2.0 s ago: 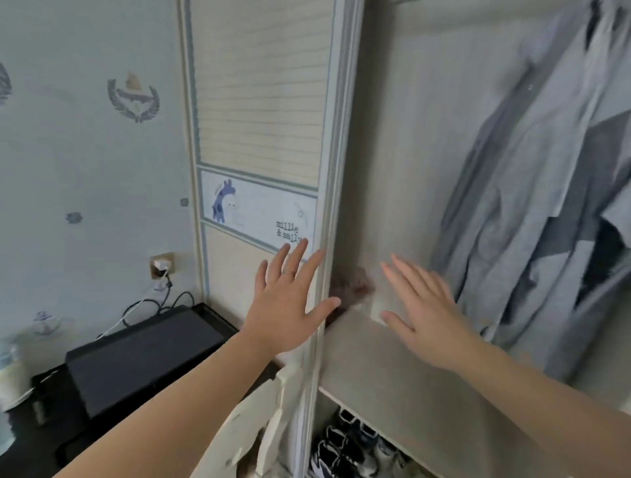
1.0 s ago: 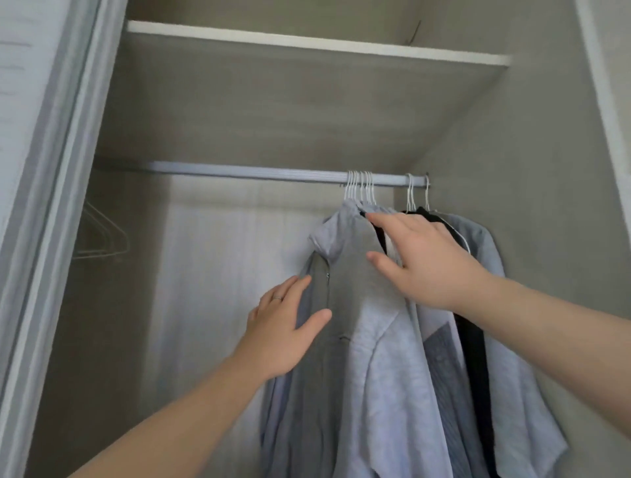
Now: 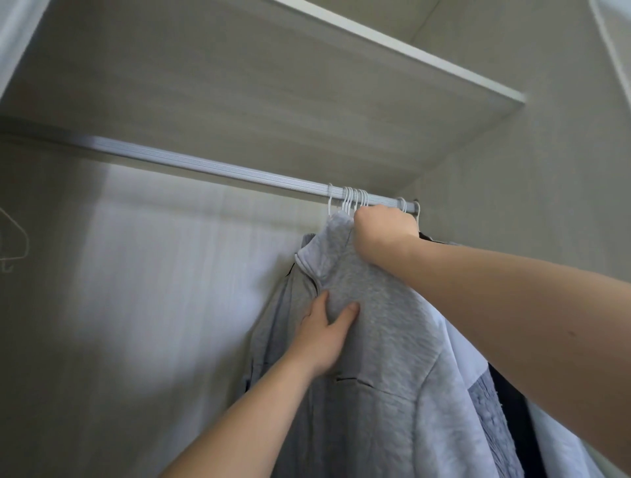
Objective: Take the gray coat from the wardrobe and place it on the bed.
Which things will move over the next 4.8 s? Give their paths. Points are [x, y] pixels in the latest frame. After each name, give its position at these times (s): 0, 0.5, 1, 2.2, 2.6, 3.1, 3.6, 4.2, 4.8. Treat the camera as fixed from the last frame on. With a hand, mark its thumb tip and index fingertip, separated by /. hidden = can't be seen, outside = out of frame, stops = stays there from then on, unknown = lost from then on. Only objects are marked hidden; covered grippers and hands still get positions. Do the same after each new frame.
gray zip-up coat: [370, 365] [363, 358] [578, 440] hidden hidden hidden hidden hidden hidden
left hand: [354, 301]/[326, 285] [328, 271]/[301, 252] [403, 240]/[385, 217] unknown
right hand: [374, 230]/[365, 229] [377, 196]/[386, 201] outside unknown

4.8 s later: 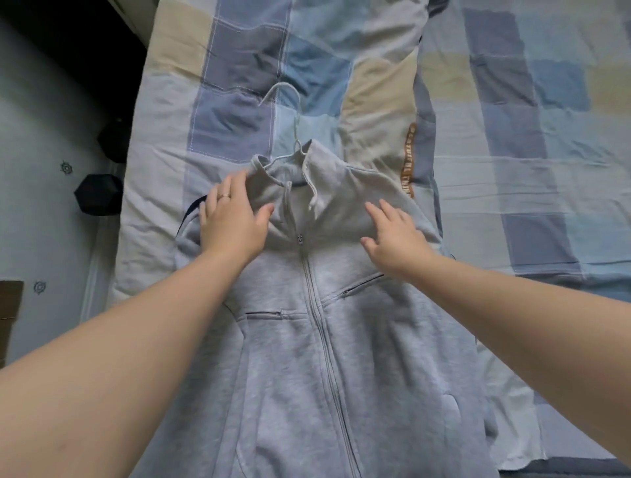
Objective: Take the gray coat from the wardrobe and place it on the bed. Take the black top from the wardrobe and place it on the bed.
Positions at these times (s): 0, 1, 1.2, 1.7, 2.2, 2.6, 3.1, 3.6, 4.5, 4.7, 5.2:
gray zip-up coat: [320, 330] [347, 386] [347, 386] [347, 386] hidden hidden hidden hidden hidden hidden hidden
right hand: [363, 234]/[369, 200] outside unknown

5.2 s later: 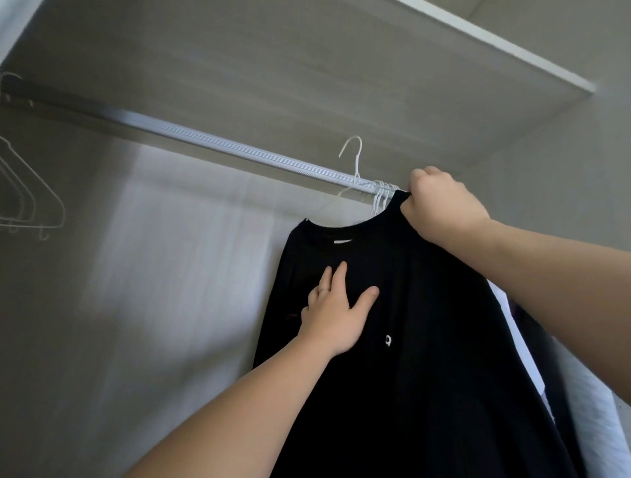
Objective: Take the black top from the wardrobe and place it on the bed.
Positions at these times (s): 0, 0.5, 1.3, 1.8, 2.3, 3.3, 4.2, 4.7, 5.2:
black long-sleeve top: [399, 360] [484, 409] hidden hidden hidden hidden hidden hidden hidden
left hand: [373, 287]/[344, 260] [370, 231]/[341, 204] unknown
right hand: [419, 197]/[420, 195] [581, 190]/[586, 187] unknown

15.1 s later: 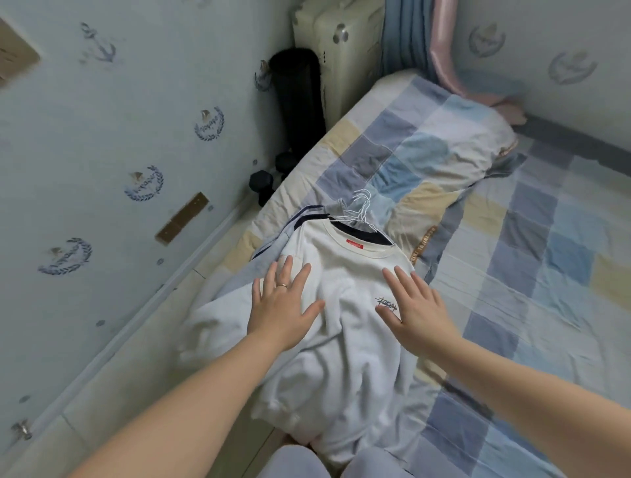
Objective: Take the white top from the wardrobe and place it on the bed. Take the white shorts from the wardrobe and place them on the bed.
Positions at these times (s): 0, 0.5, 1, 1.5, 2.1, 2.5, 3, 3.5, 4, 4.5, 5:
left hand: [320, 298]/[306, 262] [210, 401]/[170, 352] outside unknown
right hand: [378, 304]/[386, 268] [263, 400]/[252, 337] outside unknown

